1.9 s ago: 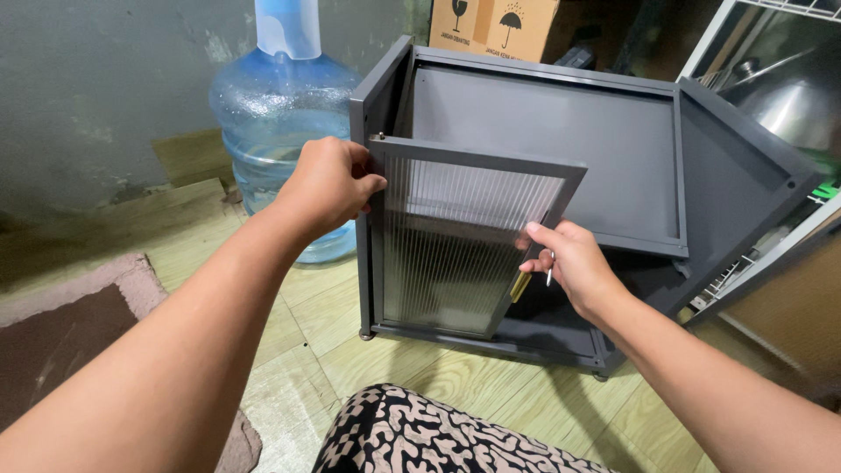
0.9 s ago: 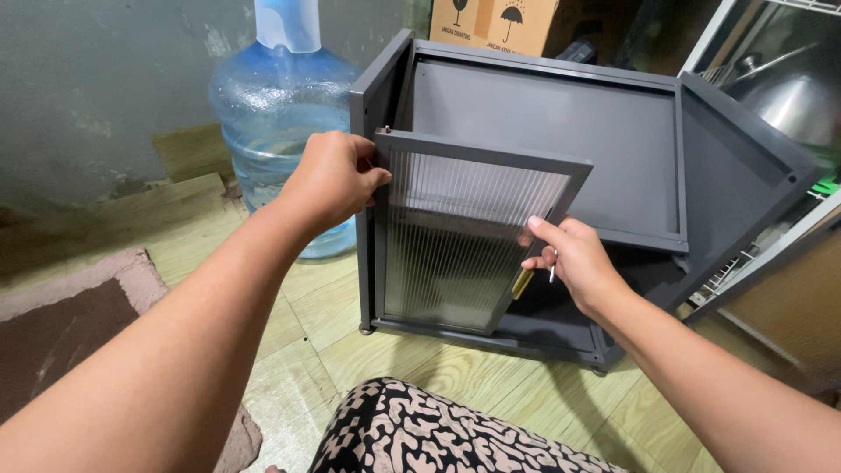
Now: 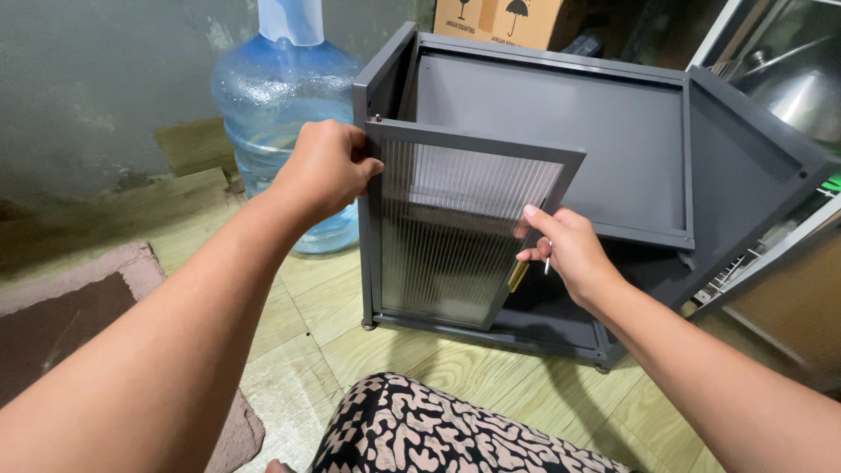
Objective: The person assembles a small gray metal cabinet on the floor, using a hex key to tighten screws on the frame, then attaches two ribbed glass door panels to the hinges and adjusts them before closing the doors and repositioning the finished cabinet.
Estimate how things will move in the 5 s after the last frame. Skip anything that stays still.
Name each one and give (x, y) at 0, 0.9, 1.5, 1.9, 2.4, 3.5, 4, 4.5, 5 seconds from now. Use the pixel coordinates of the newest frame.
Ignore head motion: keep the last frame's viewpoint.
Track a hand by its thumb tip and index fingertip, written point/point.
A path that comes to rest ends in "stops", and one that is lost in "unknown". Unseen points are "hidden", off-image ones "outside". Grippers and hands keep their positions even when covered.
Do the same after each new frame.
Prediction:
ribbed glass door with gold handle: (456, 231) (465, 235) (459, 230) (460, 230) (512, 216) (549, 244) (548, 241) (547, 246) (546, 252)
long silver screw: (547, 264) (555, 273) (554, 272) (553, 272) (617, 253) (639, 302) (638, 296) (638, 302) (637, 307)
left hand: (377, 166)/(371, 161) (388, 165)/(377, 158) (383, 166)/(367, 170) (386, 178)/(375, 179) (380, 220)/(382, 227) (388, 309)/(386, 315) (395, 305)/(398, 306) (397, 294)/(400, 296) (377, 307)/(379, 306)
right hand: (531, 208)/(527, 226) (531, 218)/(527, 229) (522, 216)/(519, 224) (527, 224)/(525, 227) (594, 200)/(588, 207) (631, 248)/(623, 250) (628, 242)/(621, 245) (625, 249)/(616, 252) (621, 256)/(613, 257)

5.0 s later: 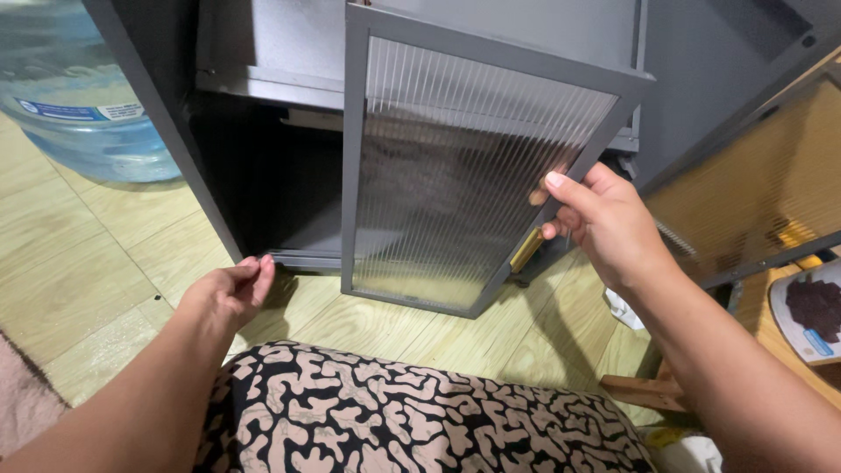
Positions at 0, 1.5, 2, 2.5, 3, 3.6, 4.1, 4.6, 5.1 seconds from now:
ribbed glass door with gold handle: (463, 175) (392, 132) (347, 130) (350, 141) (412, 117) (344, 129) (330, 136) stops
long silver screw: (570, 238) (511, 197) (473, 193) (479, 216) (534, 203) (475, 200) (460, 206) stops
thin silver hex key: hidden hidden (262, 287) (269, 283) (285, 276) hidden hidden hidden hidden
left hand: (253, 261)/(255, 259) (261, 281)/(268, 272) (255, 278)/(262, 267) (263, 271)/(272, 266) (288, 262)/(288, 256) (267, 264)/(279, 264) (267, 259)/(280, 257) stops
right hand: (554, 175)/(544, 177) (508, 126)/(499, 127) (456, 124)/(449, 126) (466, 153)/(462, 152) (543, 131)/(534, 130) (459, 126)/(452, 129) (437, 135)/(433, 134) stops

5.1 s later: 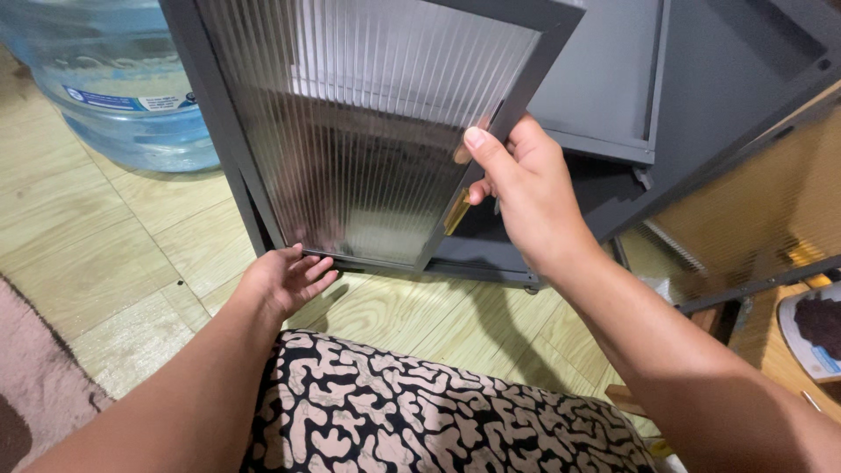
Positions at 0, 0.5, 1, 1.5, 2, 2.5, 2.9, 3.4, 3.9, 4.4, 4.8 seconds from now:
ribbed glass door with gold handle: (365, 131) (358, 128) (358, 130) (375, 138) (388, 156) (376, 148) (379, 155) (392, 167) (394, 171) (401, 174) (404, 160)
gray metal cabinet top panel: (602, 79) (602, 79) (602, 79) (602, 79) (602, 79) (602, 79) outside outside outside outside outside
left hand: (296, 249)/(304, 249) (298, 252)/(305, 253) (299, 254)/(303, 253) (266, 220)/(267, 216) (314, 3)/outside outside outside (312, 8)/outside outside (329, 10)/outside outside
right hand: (473, 131)/(466, 134) (466, 128)/(460, 130) (466, 128)/(459, 130) (473, 137)/(471, 140) (481, 146)/(476, 151) (480, 168)/(478, 153) (528, 136)/(514, 148) (542, 118)/(531, 126) (553, 106)/(545, 117) (586, 73)/(575, 92) (634, 4)/(615, 32)

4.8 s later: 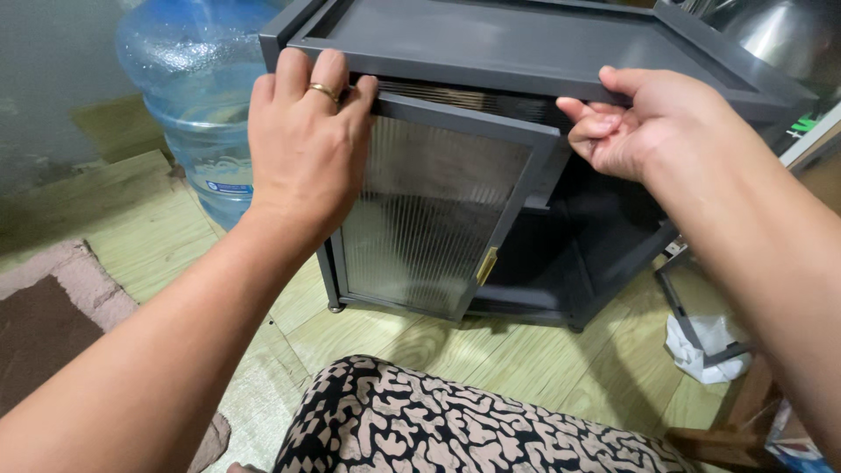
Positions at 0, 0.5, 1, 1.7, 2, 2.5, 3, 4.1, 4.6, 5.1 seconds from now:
ribbed glass door with gold handle: (423, 210) (417, 198) (414, 197) (416, 196) (414, 197) (408, 192) (410, 197) (410, 197) (411, 197) (410, 189)
long silver screw: hidden hidden (588, 156) (564, 177) (531, 172) (527, 174) (531, 181) (541, 183) (551, 180) (574, 184)
left hand: (359, 118)/(362, 89) (343, 101)/(337, 92) (329, 96)/(338, 76) (335, 98)/(334, 85) (331, 100)/(324, 90) (291, 77)/(284, 34) (286, 57)/(288, 29) (282, 71)/outside (281, 113)/(284, 90) (290, 185)/(292, 173)
right hand: (607, 76)/(596, 98) (615, 73)/(605, 89) (616, 70)/(604, 97) (573, 75)/(563, 111) (514, 102)/(508, 107) (518, 100)/(509, 107) (519, 106)/(508, 110) (526, 108)/(514, 112) (524, 103)/(519, 120) (532, 119)/(536, 133)

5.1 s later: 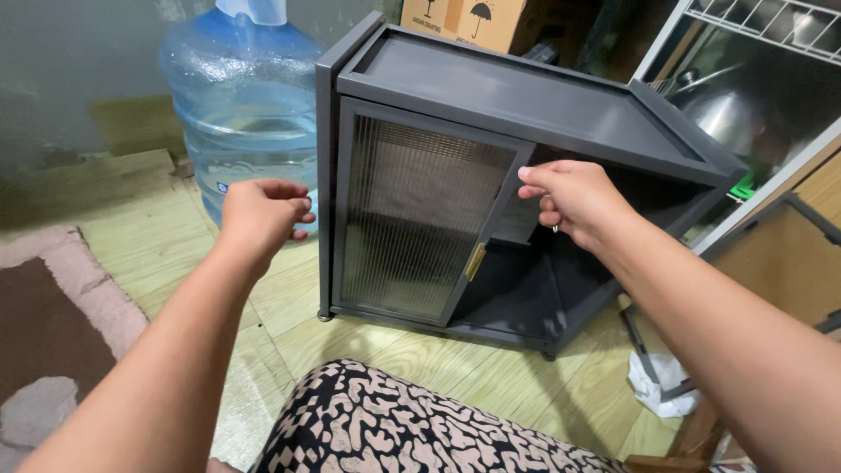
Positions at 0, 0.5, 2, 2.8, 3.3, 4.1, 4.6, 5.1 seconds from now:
ribbed glass door with gold handle: (414, 217) (414, 217) (413, 233) (416, 234) (407, 225) stops
gray metal cabinet top panel: (515, 99) (511, 101) (549, 117) stops
long silver screw: (556, 226) (549, 208) hidden hidden hidden (801, 451) (812, 472) outside
thin silver hex key: hidden hidden hidden hidden hidden (648, 341) (638, 344) (606, 349)
left hand: (306, 202)/(308, 192) (313, 192)/(319, 184) (399, 319)/(397, 325) (391, 315)/(394, 317) (396, 301)/(402, 305) (668, 319)/(666, 328) (649, 323)/(650, 329) (616, 330)/(618, 336)
right hand: (524, 168)/(526, 180) (563, 125)/(527, 164) (486, 250)/(484, 244) (485, 249)/(484, 244) (537, 276)/(531, 269) outside/(817, 468) outside/(796, 466) outside

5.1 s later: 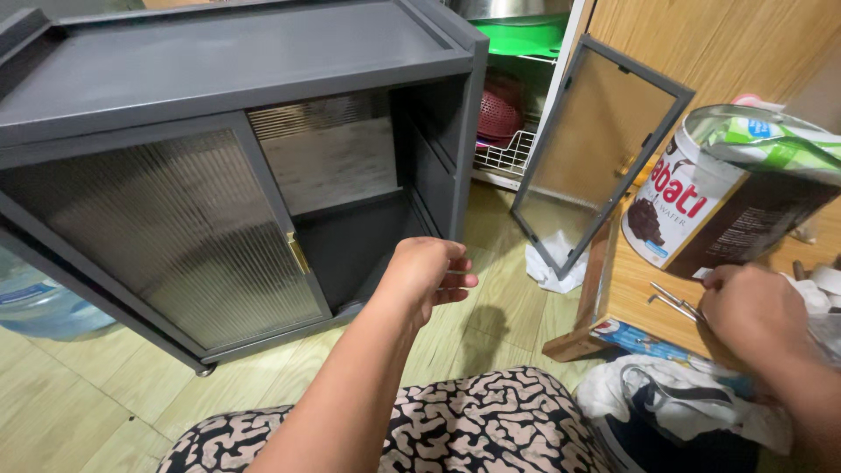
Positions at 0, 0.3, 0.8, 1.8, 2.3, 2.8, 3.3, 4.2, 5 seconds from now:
small metal hinge pin: hidden hidden (563, 228) (459, 254) (453, 272) (437, 291) (449, 286) (449, 282) hidden
left hand: (457, 249)/(464, 253) (450, 254)/(457, 258) (504, 234)/(512, 228) (455, 258)/(461, 256) (449, 271)/(447, 271) (433, 295)/(430, 283) (403, 308)/(407, 298) (407, 313)/(412, 296) (441, 281)/(442, 275)
right hand: (712, 294)/(709, 283) (706, 292)/(708, 289) (575, 236)/(569, 222) (467, 255)/(462, 254) (463, 269)/(457, 270) (457, 291)/(450, 292) (451, 284)/(453, 281) (449, 283)/(449, 282) (624, 137)/(653, 105)

